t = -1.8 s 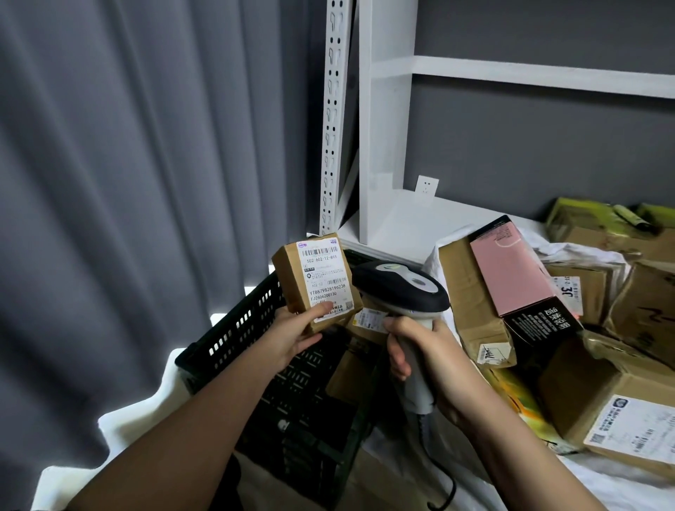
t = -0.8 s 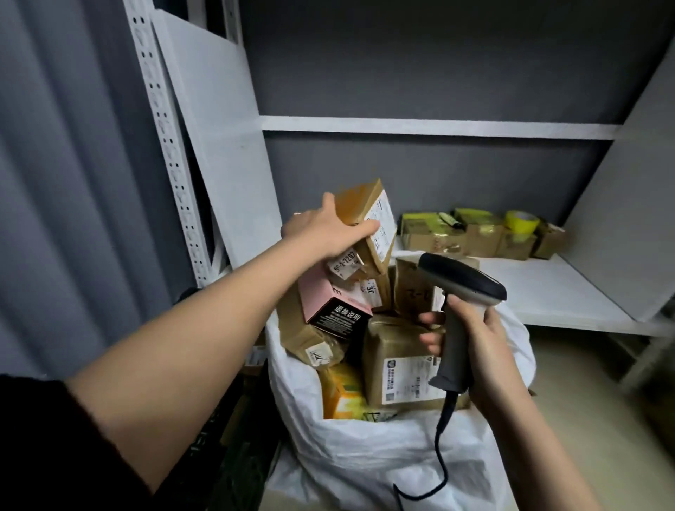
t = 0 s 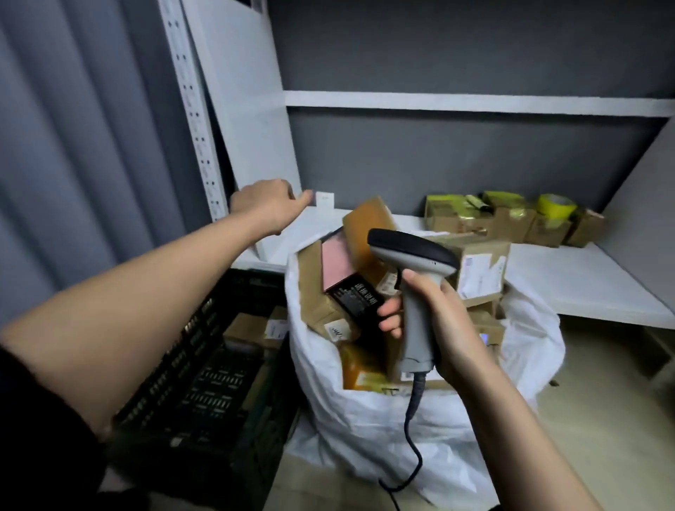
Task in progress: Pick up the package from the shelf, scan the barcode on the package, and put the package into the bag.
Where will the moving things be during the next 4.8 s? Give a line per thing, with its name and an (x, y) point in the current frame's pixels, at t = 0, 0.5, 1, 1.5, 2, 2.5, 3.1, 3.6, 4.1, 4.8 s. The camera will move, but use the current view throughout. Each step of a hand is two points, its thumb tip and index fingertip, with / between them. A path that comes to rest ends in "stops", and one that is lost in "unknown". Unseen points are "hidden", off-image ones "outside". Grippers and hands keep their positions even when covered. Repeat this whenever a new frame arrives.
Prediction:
handheld barcode scanner: (416, 278) (249, 313) (262, 312) (260, 316) (259, 283) (264, 282) (265, 288) (231, 295) (233, 305) (258, 298)
narrow cardboard box with yellow-cornered label: (257, 388) (257, 388) (257, 388) (240, 374) (208, 317) (210, 286) (220, 298) (195, 299) (203, 301) (207, 287)
left hand: (312, 189)/(291, 214) (226, 367)/(215, 353) (263, 400)/(267, 378) (248, 397)/(241, 364) (190, 311)/(207, 315) (170, 303)/(222, 301) (184, 294)/(197, 291) (203, 327)/(203, 313) (211, 324)/(203, 316) (200, 305)/(173, 301)
right hand: (399, 271)/(392, 278) (236, 311)/(247, 317) (254, 311)/(262, 314) (249, 318)/(259, 318) (235, 292)/(250, 283) (223, 289)/(253, 274) (233, 304)/(262, 272) (211, 309)/(227, 313) (218, 319)/(241, 333) (239, 307)/(256, 307)

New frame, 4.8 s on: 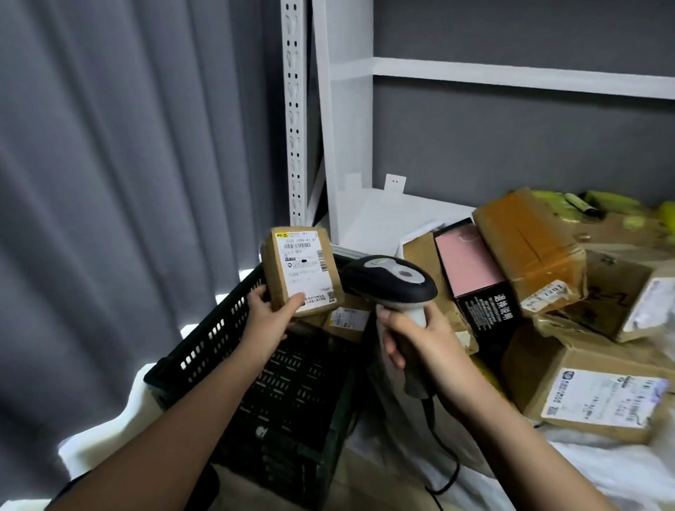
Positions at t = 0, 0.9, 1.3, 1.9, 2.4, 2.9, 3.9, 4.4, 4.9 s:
handheld barcode scanner: (397, 300) outside outside outside outside outside outside outside (568, 222)
large white woven bag: (517, 432) (517, 432) (498, 421) (512, 419) (487, 411) (479, 408) (493, 378) (526, 335) (526, 335)
narrow cardboard box with yellow-cornered label: (302, 271) (604, 391) (640, 384) outside (640, 404) (640, 404) (640, 404) (640, 404) hidden
left hand: (302, 292)/(269, 283) (604, 434)/(593, 336) (648, 409)/(636, 326) outside (453, 239)/(422, 209) (411, 224)/(398, 233) (434, 186)/(432, 198) (441, 195)/(425, 203) (328, 244)/(319, 253)
right hand: (377, 309)/(390, 310) outside outside outside outside outside outside outside (523, 229)/(529, 240)

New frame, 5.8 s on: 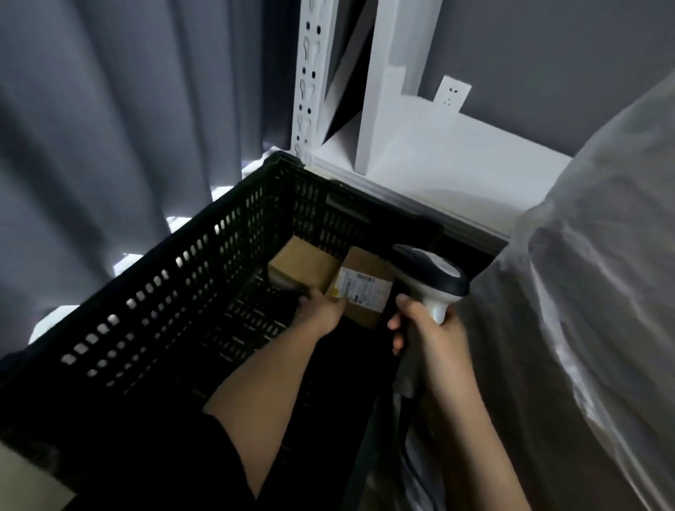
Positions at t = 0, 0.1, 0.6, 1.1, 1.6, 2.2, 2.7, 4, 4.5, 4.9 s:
handheld barcode scanner: (427, 295) (430, 297) (427, 306) (656, 399) hidden hidden hidden hidden hidden hidden
wide cardboard box with yellow-cornered label: (362, 287) (362, 286) (352, 289) (314, 287) (375, 308) (357, 291) (338, 299) hidden hidden hidden
left hand: (343, 296)/(315, 289) (342, 292)/(316, 300) (337, 282)/(296, 290) (237, 262)/(210, 233) (285, 345)/(257, 279) (285, 325)/(238, 232) (261, 323)/(230, 246) unknown
right hand: (397, 296)/(397, 298) (401, 297)/(400, 302) (399, 307)/(396, 322) (569, 425)/(568, 410) unknown

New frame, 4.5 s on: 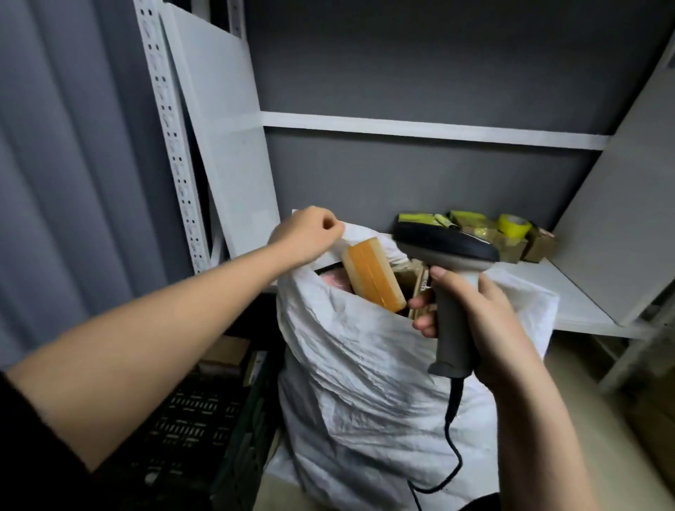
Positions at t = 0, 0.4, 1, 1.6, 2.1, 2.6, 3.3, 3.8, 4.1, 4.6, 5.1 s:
handheld barcode scanner: (451, 276) (240, 309) (247, 327) (251, 334) (259, 330) (232, 327) (245, 304) (254, 301) (244, 302) (240, 309) (242, 308)
flat cardboard box with blue-striped label: (255, 368) (255, 368) (255, 368) (258, 363) (230, 358) (176, 330) (178, 323) (193, 311) (194, 311) (179, 311) (181, 312)
left hand: (341, 224)/(336, 237) (172, 306)/(163, 296) (244, 397)/(245, 367) (267, 378)/(252, 363) (237, 388)/(217, 362) (197, 359)/(154, 329) (182, 348)/(176, 341) (204, 335)/(191, 326) (202, 337)/(185, 330) (189, 336)/(178, 329) (183, 332)/(173, 332)
right hand: (429, 268)/(427, 271) (224, 309)/(233, 310) (236, 328)/(243, 331) (242, 334)/(246, 334) (243, 342)/(246, 337) (189, 334)/(222, 319) (229, 321)/(232, 318) (237, 314)/(245, 323) (226, 315)/(242, 330) (227, 322)/(239, 336) (230, 322)/(237, 323)

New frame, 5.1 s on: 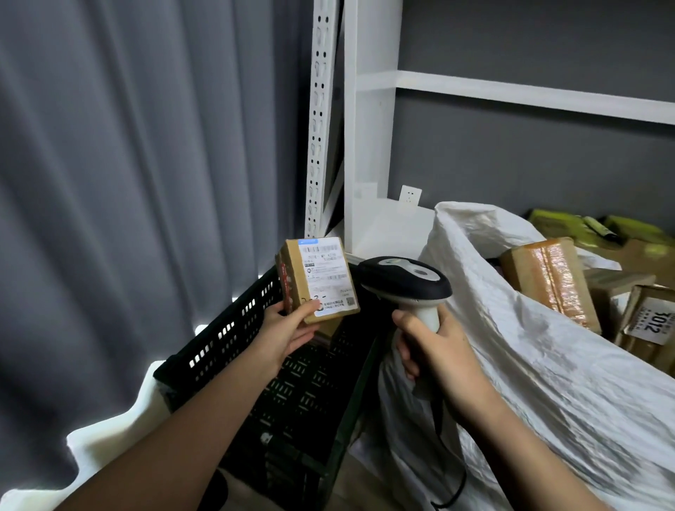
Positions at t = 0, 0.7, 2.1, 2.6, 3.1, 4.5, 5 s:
handheld barcode scanner: (411, 297) outside (368, 278) (352, 282) (351, 283) (356, 256) (397, 286)
flat cardboard box with blue-striped label: (317, 279) (597, 168) (562, 325) stops
cardboard box with red-and-white tape: (317, 320) (317, 320) (317, 320) (321, 318) (318, 322) (300, 309) (310, 299)
left hand: (322, 303)/(303, 298) (617, 188)/(547, 141) (295, 290)/(293, 279) (307, 340)/(314, 309) (313, 354)/(319, 317) (308, 284)/(276, 288) (264, 276)/(306, 285)
right hand: (394, 310)/(405, 313) outside (358, 278)/(373, 283) (344, 279)/(353, 284) (344, 279)/(352, 285) (335, 268)/(348, 266) (353, 302)/(378, 284)

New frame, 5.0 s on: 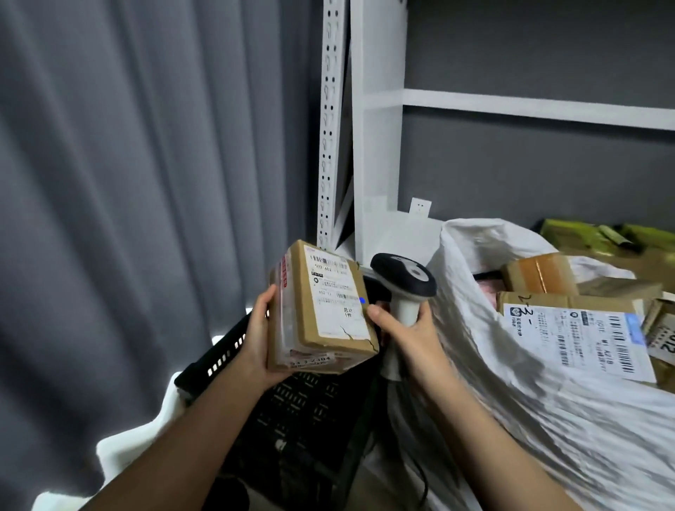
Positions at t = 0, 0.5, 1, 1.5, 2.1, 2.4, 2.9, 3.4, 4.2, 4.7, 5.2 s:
handheld barcode scanner: (403, 295) (411, 285) (403, 287) (396, 304) (393, 311) (395, 309) (480, 312) outside outside outside outside
large white woven bag: (548, 400) (548, 400) (548, 400) (548, 400) (548, 400) (548, 400) (548, 400) (548, 400) (493, 424) (489, 421) (523, 407)
cardboard box with red-and-white tape: (322, 309) (344, 300) (323, 294) (322, 294) (315, 295) (317, 298) (330, 291) outside outside stops
left hand: (278, 287)/(317, 295) (321, 282)/(316, 283) (331, 331)/(294, 296) (338, 328)/(297, 299) (328, 326)/(291, 303) (326, 327)/(288, 305) (318, 293)/(288, 296) (616, 167)/(519, 157) (663, 182)/(600, 202) (466, 209)/(454, 226) (455, 191)/(440, 209)
right hand: (360, 310)/(385, 293) (374, 299)/(402, 276) (381, 301)/(390, 286) (380, 313)/(397, 341) (378, 321)/(394, 344) (381, 322)/(392, 325) (463, 316)/(470, 311) outside outside outside outside

